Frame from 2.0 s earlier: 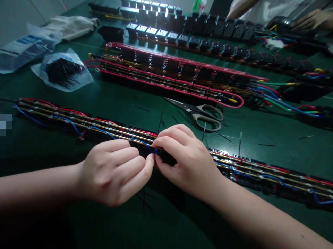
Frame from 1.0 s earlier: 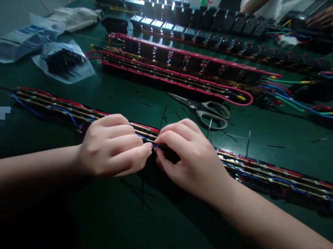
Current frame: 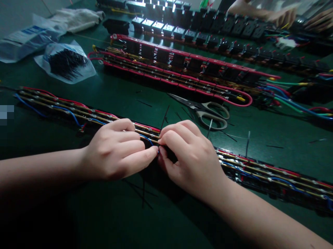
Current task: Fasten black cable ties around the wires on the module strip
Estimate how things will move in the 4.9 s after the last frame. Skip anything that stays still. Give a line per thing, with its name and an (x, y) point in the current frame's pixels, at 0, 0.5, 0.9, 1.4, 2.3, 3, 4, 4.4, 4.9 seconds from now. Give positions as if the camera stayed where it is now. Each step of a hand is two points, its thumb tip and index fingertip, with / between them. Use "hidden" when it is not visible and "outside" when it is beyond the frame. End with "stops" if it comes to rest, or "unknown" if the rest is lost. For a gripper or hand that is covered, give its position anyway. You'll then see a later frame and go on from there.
black cable tie: (158, 149) (156, 150) (156, 149) (158, 146) (158, 144) (157, 138) (162, 134) stops
left hand: (152, 153)/(153, 152) (149, 161)/(154, 160) (148, 161)/(153, 161) (151, 153)/(154, 153) (151, 150)/(152, 147) (148, 142)/(152, 141) (150, 169)/(142, 170) (146, 169)/(146, 172) (148, 169)/(148, 171)
right hand: (162, 144)/(160, 148) (161, 144)/(159, 149) (161, 144)/(158, 146) (162, 144)/(159, 145) (162, 146)/(158, 145) (166, 142)/(160, 143) (176, 128)/(175, 144) (176, 128)/(174, 143) (175, 128)/(172, 143)

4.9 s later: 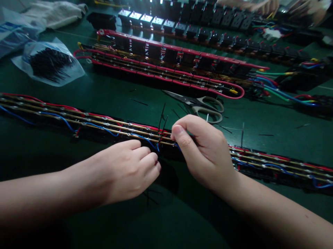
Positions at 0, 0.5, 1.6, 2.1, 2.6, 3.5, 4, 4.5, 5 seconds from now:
black cable tie: (158, 166) (159, 147) (153, 136) (151, 142) (153, 144) (155, 146) stops
left hand: (149, 169)/(150, 170) (151, 149)/(155, 147) (140, 132)/(144, 133) (146, 138)/(145, 143) (148, 143)/(148, 142) (149, 145)/(152, 144) (152, 149)/(151, 146) stops
right hand: (174, 126)/(172, 141) (161, 157)/(165, 161) (166, 140)/(163, 150) (153, 150)/(154, 147) (159, 146)/(155, 145) (162, 146)/(154, 150) (156, 149)/(155, 149) (153, 154)/(158, 150) (155, 152)/(158, 150)

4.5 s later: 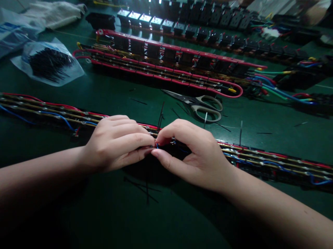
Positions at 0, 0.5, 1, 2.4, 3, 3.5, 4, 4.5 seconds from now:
left hand: (153, 148)/(151, 145) (153, 148)/(152, 143) (150, 148)/(150, 145) (149, 147)/(149, 146) (150, 147)/(149, 146) (148, 146)/(149, 144) (148, 144)/(149, 145) (150, 146)/(150, 146)
right hand: (152, 151)/(157, 147) (154, 150)/(157, 148) (154, 150)/(156, 152) (153, 149)/(157, 152) (154, 151)/(155, 155) (153, 151)/(152, 143) (158, 146)/(154, 145) (157, 150)/(148, 149)

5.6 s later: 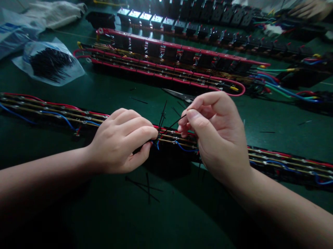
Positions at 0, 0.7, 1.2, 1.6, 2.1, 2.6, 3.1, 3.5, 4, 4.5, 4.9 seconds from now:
black cable tie: (174, 123) (164, 130) (163, 131) (159, 134) (159, 137) (158, 138) stops
left hand: (149, 139)/(154, 138) (149, 141)/(155, 137) (154, 146)/(157, 137) (153, 142)/(155, 143) (158, 142)/(153, 142) (156, 139)/(149, 142) (156, 140)/(147, 142) (157, 138)/(149, 140) (156, 139)/(150, 140) (155, 141)/(151, 142) (152, 138)/(155, 139)
right hand: (187, 112)/(191, 112) (170, 126)/(171, 133) (168, 128)/(170, 137) (165, 131)/(163, 133) (165, 134)/(160, 136) (166, 134)/(160, 136) (163, 136)/(158, 138) (165, 137)/(160, 138) (164, 138)/(162, 140) (160, 140)/(158, 143) (165, 139)/(161, 143)

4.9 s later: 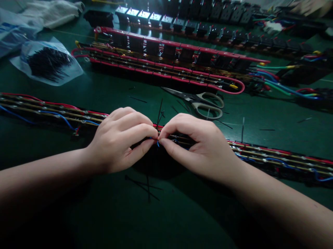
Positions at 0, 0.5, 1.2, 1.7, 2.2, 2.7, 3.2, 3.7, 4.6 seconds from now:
long black module strip with brass rails and red and blue wires: (174, 138) (174, 138) (174, 138) (174, 138) (174, 138) (175, 138) (184, 138) (198, 138) (207, 142)
black cable tie: (158, 138) (159, 138) (168, 132) (155, 141) (157, 143) (160, 140) (167, 133) (174, 126) (189, 114)
left hand: (151, 137)/(155, 138) (151, 137)/(154, 139) (150, 136)/(151, 139) (150, 149)/(153, 152) (153, 156)/(154, 160) (153, 156)/(152, 159) (155, 169)/(155, 159) (150, 131)/(143, 124) (154, 137)/(139, 122)
right hand: (164, 138)/(161, 142) (166, 138)/(162, 142) (178, 123)/(180, 128) (159, 142)/(154, 142) (163, 137)/(162, 144) (165, 137)/(156, 127) (169, 137)/(164, 129) (171, 138)/(162, 118) (163, 137)/(161, 130)

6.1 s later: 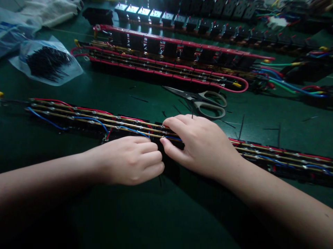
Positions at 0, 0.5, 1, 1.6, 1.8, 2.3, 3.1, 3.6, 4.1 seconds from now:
black cable tie: (159, 176) (151, 136) (152, 116) (152, 127) (157, 132) (159, 133) (168, 127) (163, 129) (159, 133)
left hand: (159, 163)/(154, 165) (145, 135)/(153, 135) (148, 132)/(157, 125) (152, 131)/(154, 129) (153, 131)/(155, 131) (152, 131)/(157, 131) (152, 132)/(157, 113) (151, 133)/(157, 120) (151, 132)/(154, 116)
right hand: (165, 137)/(166, 131) (163, 137)/(164, 131) (164, 137)/(164, 130) (164, 139)/(164, 126) (167, 136)/(161, 136) (167, 137)/(160, 140) (183, 125)/(180, 130) (171, 130)/(166, 136) (165, 135)/(162, 138)

